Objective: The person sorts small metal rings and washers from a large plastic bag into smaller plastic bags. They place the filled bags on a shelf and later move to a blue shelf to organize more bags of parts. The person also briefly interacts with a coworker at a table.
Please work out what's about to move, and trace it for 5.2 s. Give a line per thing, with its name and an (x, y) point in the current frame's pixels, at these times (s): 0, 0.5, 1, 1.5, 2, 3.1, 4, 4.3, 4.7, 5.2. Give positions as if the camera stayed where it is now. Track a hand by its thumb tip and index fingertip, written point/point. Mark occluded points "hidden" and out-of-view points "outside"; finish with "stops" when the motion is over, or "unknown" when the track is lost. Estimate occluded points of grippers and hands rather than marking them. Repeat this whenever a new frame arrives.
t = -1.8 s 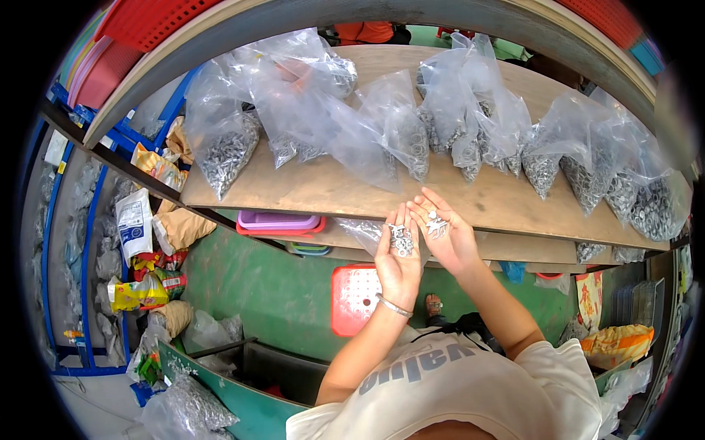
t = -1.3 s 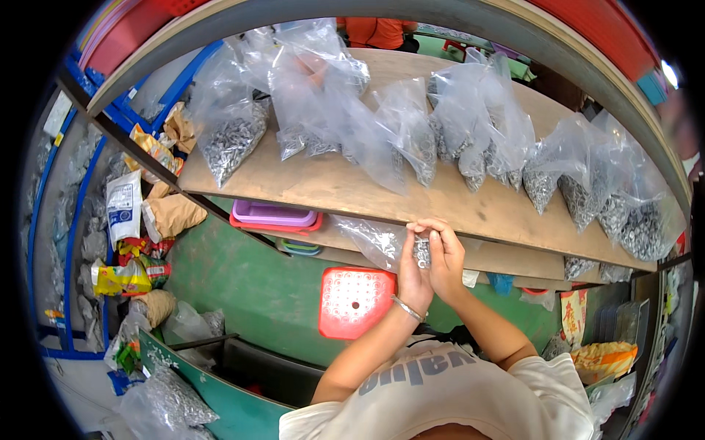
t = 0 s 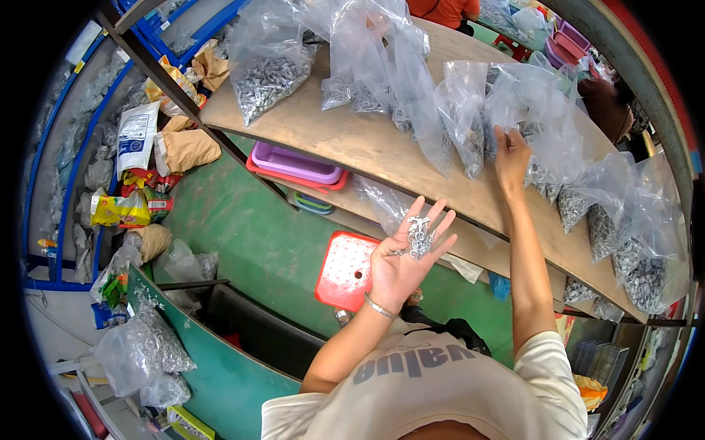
handful of small silver metal parts: (419, 236) (414, 240) (416, 246) (420, 250) (428, 252) (443, 267) (434, 282) (415, 289) (422, 292) (443, 295)
small clear bag of metal parts: (464, 126) (456, 147) (452, 153) stops
loose clear bag with a few metal parts: (523, 159) (523, 159) (526, 161) (529, 164) (531, 176) (517, 174) stops
left hand: (406, 239)/(423, 196) (414, 233)/(414, 205) (422, 238)/(419, 216) (427, 243)/(425, 221) (433, 251)/(438, 226) (440, 262)/(455, 232) (420, 251)/(458, 236) (397, 260)/(436, 241) (417, 262)/(443, 246) (456, 266)/(472, 255)
right hand: (501, 128)/(508, 145) (469, 152)/(473, 152) (508, 134)/(518, 129) (520, 155)/(519, 158) (531, 182)/(536, 186) (503, 197)/(521, 185) (460, 288)/(461, 269) (436, 294)/(432, 276) (427, 288)/(429, 280) (449, 286)/(455, 278)

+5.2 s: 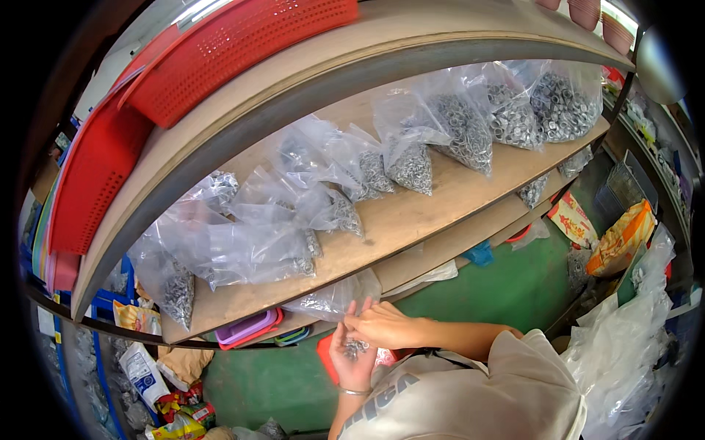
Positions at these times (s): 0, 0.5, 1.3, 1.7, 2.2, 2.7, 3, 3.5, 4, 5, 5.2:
handful of small silver metal parts: (354, 348) (361, 327) (378, 321) (384, 308) (388, 298) (400, 296) (399, 299) (332, 364) outside (389, 439) outside
a few small silver metal pieces: hidden (368, 297) hidden hidden hidden hidden hidden (324, 312) hidden hidden hidden
left hand: (340, 324)/(355, 302) (345, 316)/(356, 298) (367, 313)/(371, 306) (374, 299)/(379, 294) (380, 288)/(385, 280) (393, 285)/(398, 277) (387, 290)/(391, 277) (317, 359)/(319, 336) outside/(269, 431) outside/(368, 437) outside
right hand: (355, 338)/(357, 328) (369, 289)/(366, 295) (359, 174)/(362, 165) (386, 182)/(385, 179) (397, 156)/(404, 161) (439, 137)/(443, 153) (442, 126)/(439, 121) (307, 293)/(297, 300) (276, 412)/(268, 417) (339, 436)/outside outside

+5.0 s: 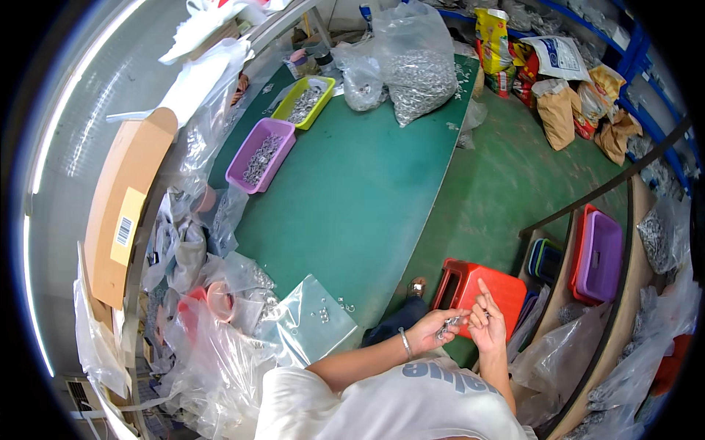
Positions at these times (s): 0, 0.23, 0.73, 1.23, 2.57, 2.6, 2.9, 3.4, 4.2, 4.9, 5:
handful of small silver metal parts: (448, 326) (435, 316) (397, 290) (388, 287) (483, 140) (483, 139) (473, 132) (460, 122) hidden hidden hidden
a few small silver metal pieces: hidden hidden (428, 264) (416, 263) hidden hidden hidden hidden (478, 79) hidden hidden
left hand: (462, 304)/(468, 311) (447, 292)/(452, 302) (402, 265)/(412, 266) (385, 267)/(395, 261) (482, 129)/(480, 130) (481, 128)/(479, 129) (469, 121)/(471, 124) (463, 116)/(458, 119) (466, 104)/(461, 106) (454, 108)/(456, 114) (453, 108)/(455, 114)
right hand: (494, 295)/(484, 282) (482, 279)/(471, 274) (439, 243)/(422, 245) (413, 251)/(403, 240) (484, 115)/(483, 115) (483, 114)/(482, 114) (475, 108)/(476, 105) (473, 87)/(473, 83) (474, 73)/(474, 76) (458, 90)/(457, 92) (454, 90)/(452, 89)

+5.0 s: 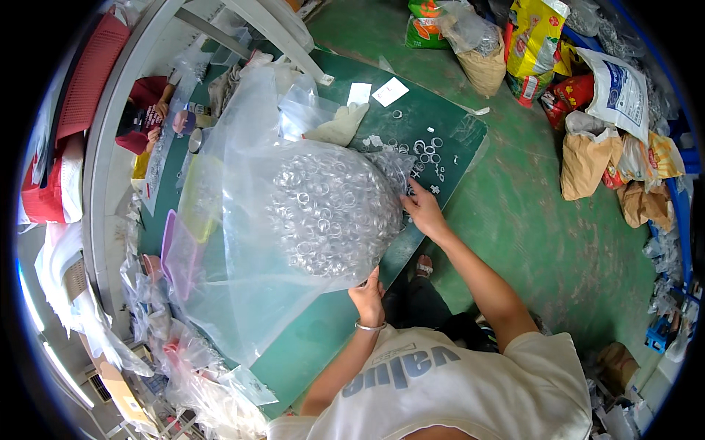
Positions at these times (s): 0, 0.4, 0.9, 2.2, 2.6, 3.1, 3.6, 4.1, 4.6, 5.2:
handful of small silver metal parts: hidden hidden hidden (321, 336) (313, 363) hidden hidden hidden outside outside
left hand: (376, 266)/(376, 276) (377, 266)/(377, 275) (412, 290)/(416, 284) (334, 329)/(336, 327) (316, 353)/(319, 350) (313, 384)/(318, 380) (292, 414)/(296, 411) outside outside outside
right hand: (403, 197)/(406, 183) (407, 193)/(403, 186) (417, 283)/(416, 284) (343, 319)/(340, 318) (312, 352)/(309, 348) (310, 382)/(308, 380) (288, 414)/(288, 413) (294, 428)/(296, 427) (302, 394)/(301, 392) (320, 432)/(318, 430)

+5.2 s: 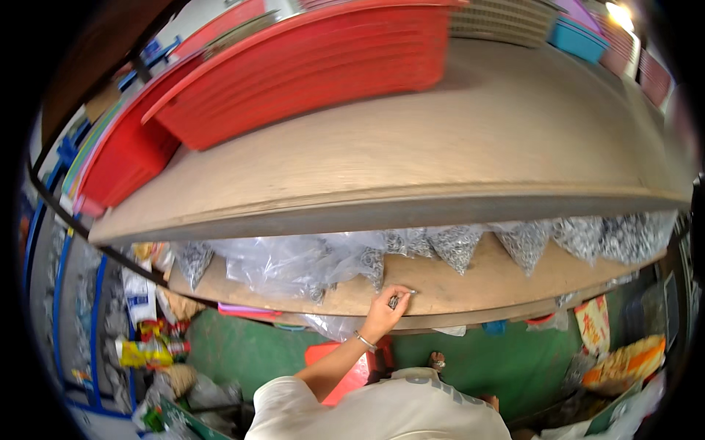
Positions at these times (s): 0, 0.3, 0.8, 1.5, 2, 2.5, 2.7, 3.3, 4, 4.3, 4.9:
handful of small silver metal parts: (393, 301) (397, 302) (372, 320) (327, 314) hidden hidden hidden hidden (309, 307) (331, 335) (330, 347)
left hand: (409, 296)/(408, 293) (410, 294)/(409, 291) (384, 308)/(385, 307) (337, 300)/(337, 299) (323, 237)/(321, 233) (323, 233)/(322, 232) (323, 226)/(318, 224) (323, 195)/(319, 190) (301, 284)/(317, 279) (318, 317)/(331, 302) (317, 330)/(327, 313)
right hand: (475, 400)/(477, 401) (475, 355)/(478, 356) (372, 270)/(375, 245) (335, 225)/(341, 219) (353, 261)/(357, 259) (356, 259)/(356, 255) (356, 258)/(358, 253) (354, 232)/(364, 236) (372, 237)/(364, 249) (365, 291)/(346, 293) (367, 306)/(356, 312)

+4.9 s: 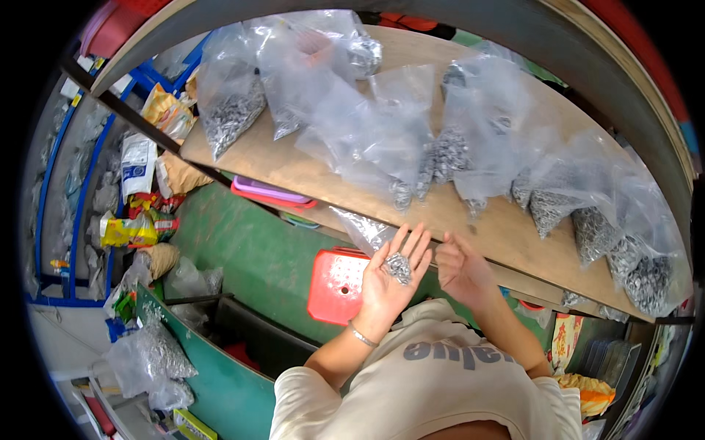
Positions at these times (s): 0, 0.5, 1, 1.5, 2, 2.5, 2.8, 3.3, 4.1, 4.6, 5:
handful of small silver metal parts: (398, 268) (419, 297) (446, 321) (468, 340) (413, 373) (340, 398) (330, 395) (325, 373) (201, 289) (175, 276) (169, 272)
left hand: (389, 244)/(405, 226) (416, 275)/(423, 273) (476, 296)/(485, 296) (467, 327)/(475, 320) (406, 371)/(405, 349) (328, 388)/(334, 370) (322, 386)/(329, 370) (317, 361)/(322, 346) (201, 287)/(208, 274) (175, 276)/(183, 265) (163, 270)/(175, 254)
right hand: (458, 235)/(447, 238) (456, 280)/(452, 282) (499, 313)/(491, 310) (504, 327)/(496, 327) (445, 358)/(439, 357) (344, 386)/(337, 376) (342, 364)/(340, 364) (378, 341)/(392, 337) (211, 279)/(216, 284) (178, 269)/(181, 275) (174, 260)/(173, 266)

